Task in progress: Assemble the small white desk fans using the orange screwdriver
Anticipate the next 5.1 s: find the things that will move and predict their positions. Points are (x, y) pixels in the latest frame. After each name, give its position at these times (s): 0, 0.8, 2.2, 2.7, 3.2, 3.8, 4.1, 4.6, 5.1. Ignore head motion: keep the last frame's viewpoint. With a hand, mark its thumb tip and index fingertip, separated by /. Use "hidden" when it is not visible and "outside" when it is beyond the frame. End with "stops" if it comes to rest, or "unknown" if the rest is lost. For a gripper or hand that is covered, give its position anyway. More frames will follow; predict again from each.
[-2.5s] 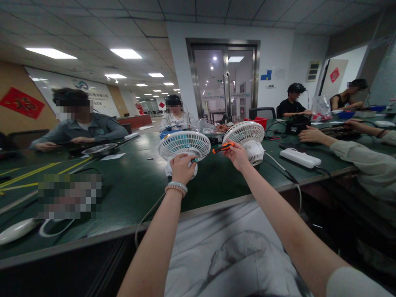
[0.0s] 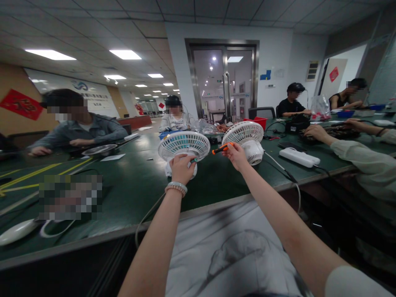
orange and black screwdriver: (221, 149) (222, 153) (223, 156) (223, 158) (224, 164) (222, 174) (222, 174) (225, 170) (232, 167)
right hand: (228, 145)/(227, 144) (228, 144)/(225, 148) (226, 151)/(226, 154) (226, 154)/(226, 157) (222, 161)/(224, 164) (219, 173)/(216, 174) (219, 173)/(218, 173) (219, 170)/(222, 169) (227, 168)/(230, 167)

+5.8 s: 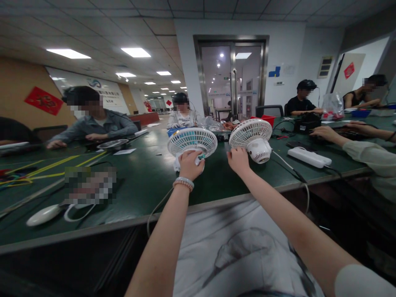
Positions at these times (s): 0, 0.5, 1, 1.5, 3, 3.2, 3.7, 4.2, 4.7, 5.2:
white desk fan with blue blades: (192, 147) (192, 149) (193, 149) (195, 148) (192, 150) (192, 150) (185, 149) (182, 149) stops
left hand: (202, 160)/(202, 152) (182, 155)/(175, 165) (184, 156)/(176, 155) (192, 155)/(170, 153) (189, 155)/(167, 152) (184, 155)/(166, 156) (173, 157)/(170, 163) (172, 159)/(167, 158) (188, 157)/(181, 147) (202, 156)/(204, 147)
right hand: (228, 153)/(230, 155) (199, 151)/(201, 156) (203, 164)/(203, 156) (204, 169)/(203, 159) (203, 170)/(202, 163) (203, 169)/(202, 165) (203, 171)/(203, 167) (204, 170)/(202, 163) (231, 172)/(232, 168) (238, 149)/(237, 148)

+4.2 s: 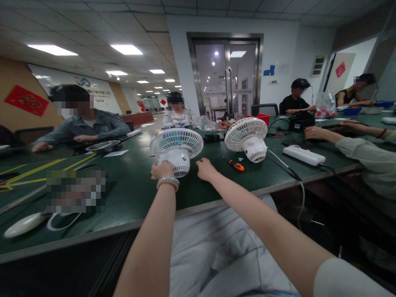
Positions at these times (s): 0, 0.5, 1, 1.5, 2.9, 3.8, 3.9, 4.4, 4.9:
small teal knob: (241, 159) (241, 159) hidden hidden (235, 151) (237, 145) (237, 145) (237, 149) (239, 150)
left hand: (166, 160)/(161, 159) (182, 158)/(175, 148) (197, 157)/(199, 147) (243, 160)/(241, 155) (237, 154)/(237, 151) (236, 148)/(238, 145) (237, 148)/(239, 145) (237, 152)/(238, 150) (240, 152)/(241, 150)
right hand: (199, 170)/(197, 164) (227, 172)/(228, 168) (234, 148)/(233, 147) (246, 152)/(255, 137) (258, 128)/(256, 134) (256, 133)/(254, 139) stops

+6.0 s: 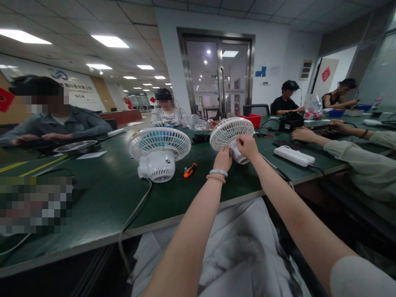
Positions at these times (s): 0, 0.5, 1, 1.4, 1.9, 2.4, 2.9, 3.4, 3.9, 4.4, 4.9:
left hand: (231, 155)/(232, 150) (223, 165)/(224, 160) (220, 164)/(223, 164) (219, 158)/(222, 158) (226, 155)/(228, 154) (229, 155)/(230, 154) (227, 155)/(230, 153) (227, 153)/(229, 153) stops
right hand: (239, 142)/(237, 143) (232, 156)/(232, 152) stops

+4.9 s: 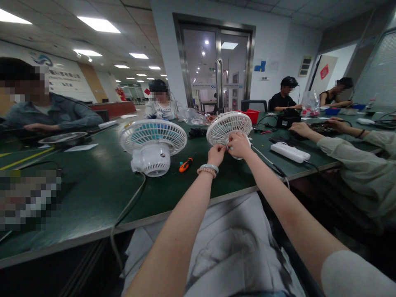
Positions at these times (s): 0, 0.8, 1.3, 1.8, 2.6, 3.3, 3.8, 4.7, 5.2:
orange and black screwdriver: (185, 165) (185, 165) (185, 165) (185, 165) (193, 160) (201, 155) (205, 154) stops
left hand: (225, 147)/(226, 149) (226, 146)/(226, 152) (226, 146)/(224, 151) (225, 147)/(224, 150) (190, 157)/(188, 155) (201, 158)/(205, 153) (205, 157)/(209, 152) (206, 155)/(208, 148) (202, 153)/(201, 146)

